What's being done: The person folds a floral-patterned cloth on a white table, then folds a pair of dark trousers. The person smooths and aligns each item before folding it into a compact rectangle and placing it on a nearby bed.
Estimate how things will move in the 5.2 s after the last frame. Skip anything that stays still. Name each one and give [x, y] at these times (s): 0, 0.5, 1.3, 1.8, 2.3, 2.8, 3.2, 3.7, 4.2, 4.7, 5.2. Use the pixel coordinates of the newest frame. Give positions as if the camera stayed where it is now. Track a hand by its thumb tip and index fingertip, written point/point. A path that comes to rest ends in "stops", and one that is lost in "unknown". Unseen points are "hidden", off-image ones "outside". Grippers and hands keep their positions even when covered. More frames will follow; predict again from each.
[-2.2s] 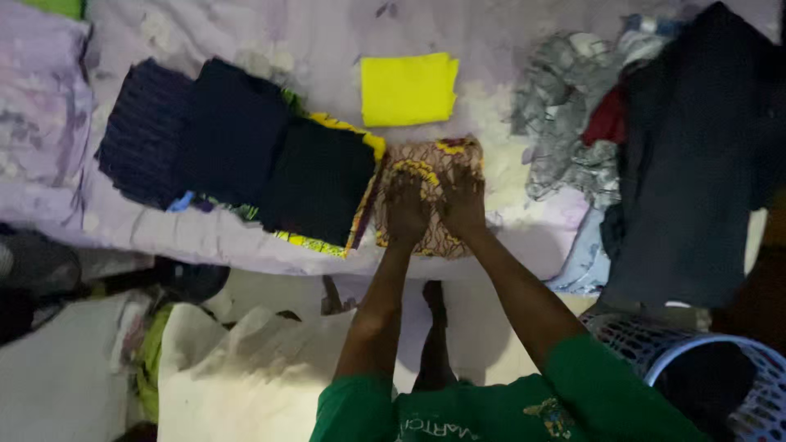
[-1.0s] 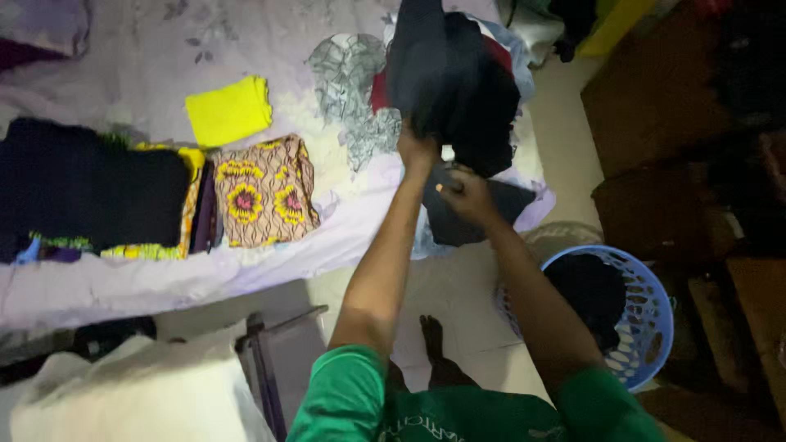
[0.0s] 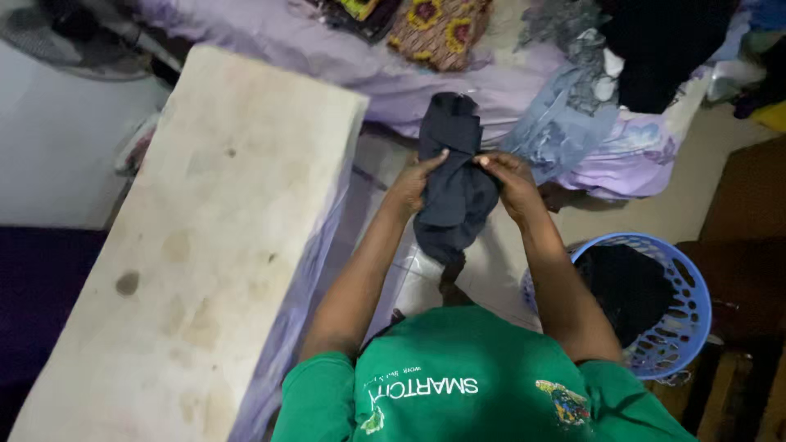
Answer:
dark navy trousers: [454, 178] [300, 280] [163, 399] [163, 432] [181, 368] [136, 411] [150, 405] [104, 409] [49, 323] [50, 269] [1, 311]
left hand: [444, 152]/[448, 143] [333, 201]/[353, 196] [243, 293]/[203, 298] [282, 281]/[229, 254] [251, 276]/[251, 267] [190, 320]/[152, 325] [194, 343]/[164, 347] [187, 357]/[167, 359] outside [130, 276]/[121, 282] [97, 275]/[95, 284]
right hand: [486, 165]/[482, 163] [373, 217]/[356, 180] [250, 285]/[234, 271] [226, 264]/[224, 255] [271, 275]/[219, 234] [237, 252]/[225, 247] [222, 238]/[206, 229] [229, 196]/[221, 184] [48, 146]/[31, 114] [135, 315]/[122, 283] [147, 363]/[137, 323]

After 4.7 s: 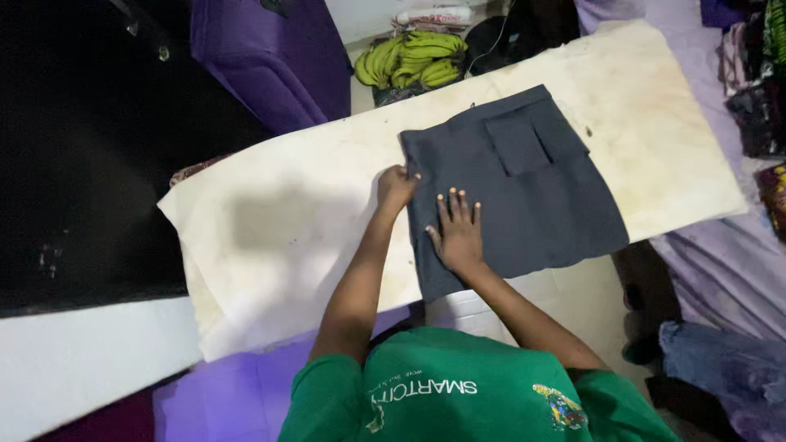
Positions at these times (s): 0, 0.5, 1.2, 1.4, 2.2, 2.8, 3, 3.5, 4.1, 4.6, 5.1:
dark navy trousers: [510, 190] [504, 202] [490, 205] [494, 210] [508, 217] [504, 216] [503, 214] [497, 218] [499, 221] [490, 220] [485, 205]
left hand: [416, 178]/[402, 173] [417, 164]/[404, 166] [412, 251]/[402, 239] [416, 258]/[411, 257] [435, 263]/[426, 267] [435, 282]/[418, 261] [433, 283]/[420, 265] [435, 283]/[421, 277] [425, 280]/[415, 268] [451, 287]/[445, 267] [537, 200]/[547, 194]
right hand: [426, 227]/[441, 195] [405, 271]/[428, 237] [435, 275]/[432, 266] [440, 276]/[439, 268] [466, 266]/[473, 261] [470, 264]/[475, 260] [467, 278]/[476, 275] [462, 281]/[465, 279] [466, 281]/[467, 275] [473, 287]/[477, 276] [581, 239]/[588, 233]

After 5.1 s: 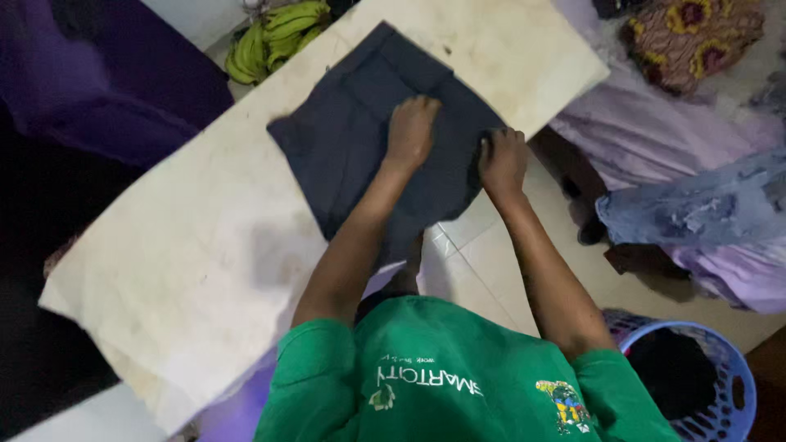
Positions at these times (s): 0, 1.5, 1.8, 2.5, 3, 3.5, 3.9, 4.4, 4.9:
dark navy trousers: [383, 145] [396, 135] [400, 139] [402, 145] [404, 152] [429, 134] [433, 133] [425, 128] [417, 124]
left hand: [428, 120]/[436, 110] [500, 142]/[491, 129] [496, 152]/[483, 152] [497, 187]/[500, 181] [495, 201]/[488, 168] [429, 200]/[403, 186] [390, 222]/[357, 223] [372, 213]/[334, 202] [345, 151]/[333, 154]
right hand: [484, 142]/[489, 134] [513, 124]/[509, 125] [523, 121]/[520, 122] [527, 123]/[525, 124] [532, 119]/[531, 110] [478, 155]/[481, 129] [429, 212]/[421, 179] [399, 212]/[402, 176] [354, 244]/[370, 211]

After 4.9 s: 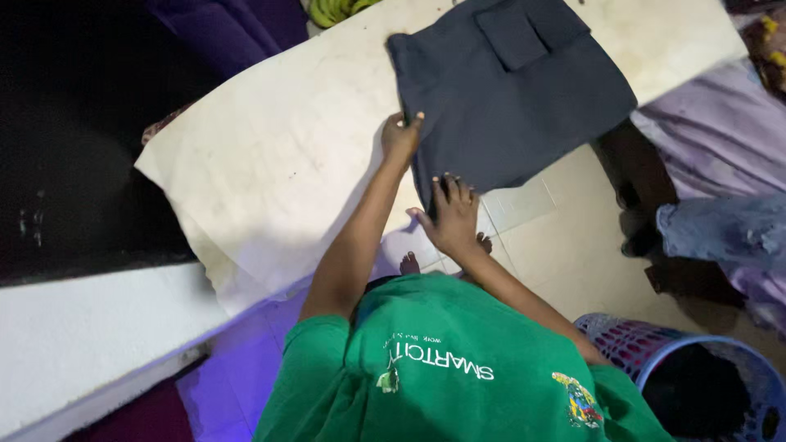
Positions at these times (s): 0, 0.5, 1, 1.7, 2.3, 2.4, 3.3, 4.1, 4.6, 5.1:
dark navy trousers: [506, 98] [506, 106] [517, 94] [521, 83] [526, 47] [530, 43] [528, 42] [526, 48] [522, 34] [545, 35]
left hand: [420, 116]/[406, 118] [429, 113]/[414, 108] [419, 70]/[413, 69] outside outside outside [538, 17]/outside outside [555, 26]/outside [546, 86]/[511, 59]
right hand: [417, 208]/[439, 178] [439, 210]/[440, 193] [489, 175]/[500, 177] [601, 120]/[589, 111] [598, 91]/[601, 96] [607, 85]/[603, 87] [560, 50]/[570, 19] [578, 42]/[589, 34] [577, 42]/[597, 15] [588, 40]/[611, 14]

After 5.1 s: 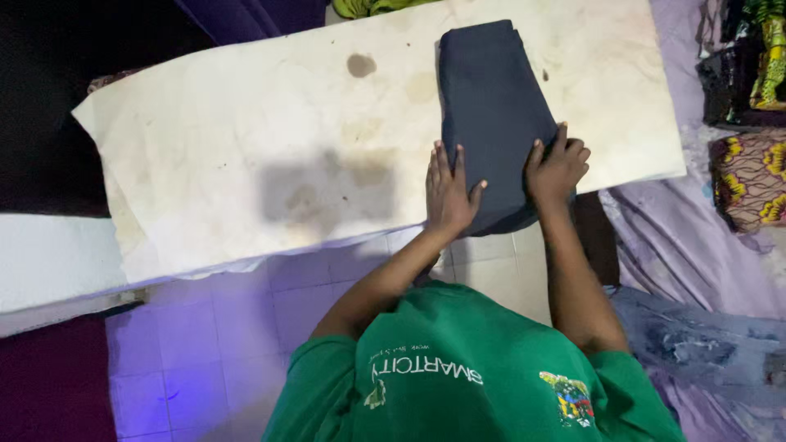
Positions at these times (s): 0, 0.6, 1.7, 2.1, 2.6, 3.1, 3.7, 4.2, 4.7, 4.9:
dark navy trousers: [497, 129] [515, 118] [475, 131] [437, 147] [427, 123] [434, 121] [427, 122] [430, 137] [426, 132] [417, 125]
left hand: [484, 181]/[457, 145] [488, 113]/[461, 114] [433, 140]/[413, 111] [436, 154]/[417, 122] [437, 159]/[416, 128] [438, 151]/[422, 115] [430, 135]/[423, 110] [432, 35]/[443, 24] [434, 13]/[439, 11] [443, 26]/outside
right hand: [538, 143]/[563, 126] [537, 90]/[565, 79] [517, 102]/[516, 86] [458, 125]/[467, 91] [463, 142]/[481, 113] [465, 153]/[484, 128] [462, 152]/[489, 126] [474, 138]/[489, 134] [474, 145]/[484, 148] [468, 138]/[482, 138]

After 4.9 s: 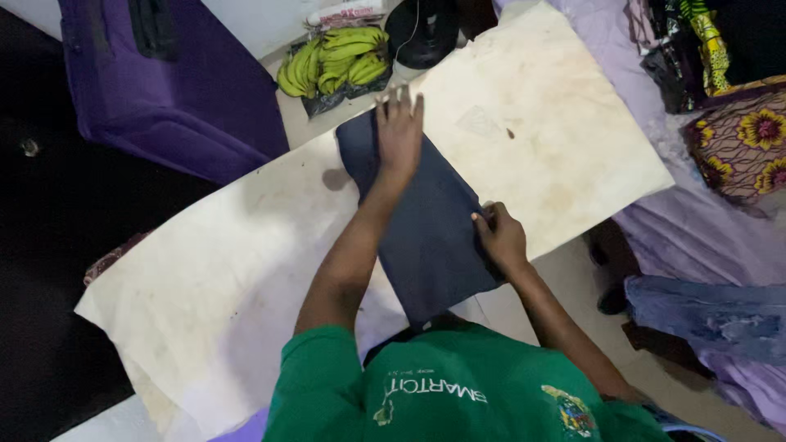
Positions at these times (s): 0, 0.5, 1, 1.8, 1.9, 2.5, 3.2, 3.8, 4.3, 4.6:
dark navy trousers: [420, 215] [433, 202] [443, 198] [450, 197] [451, 194] [440, 195] [427, 206] [425, 202] [430, 196] [429, 206]
left hand: [419, 122]/[418, 99] [452, 172]/[434, 137] [388, 170]/[377, 164] [388, 138]/[373, 141] [387, 135]/[369, 132] [408, 108]/[403, 86] [418, 110]/[416, 97] [451, 155]/[439, 118] [441, 243]/[424, 214] [437, 258]/[416, 230]
right hand: [473, 215]/[486, 209] [445, 222]/[460, 191] [465, 232]/[484, 202] [379, 245]/[399, 205] [379, 241]/[399, 202] [398, 221]/[402, 197] [437, 200]/[449, 170] [442, 224]/[456, 191] [441, 246]/[454, 216] [443, 259]/[458, 224]

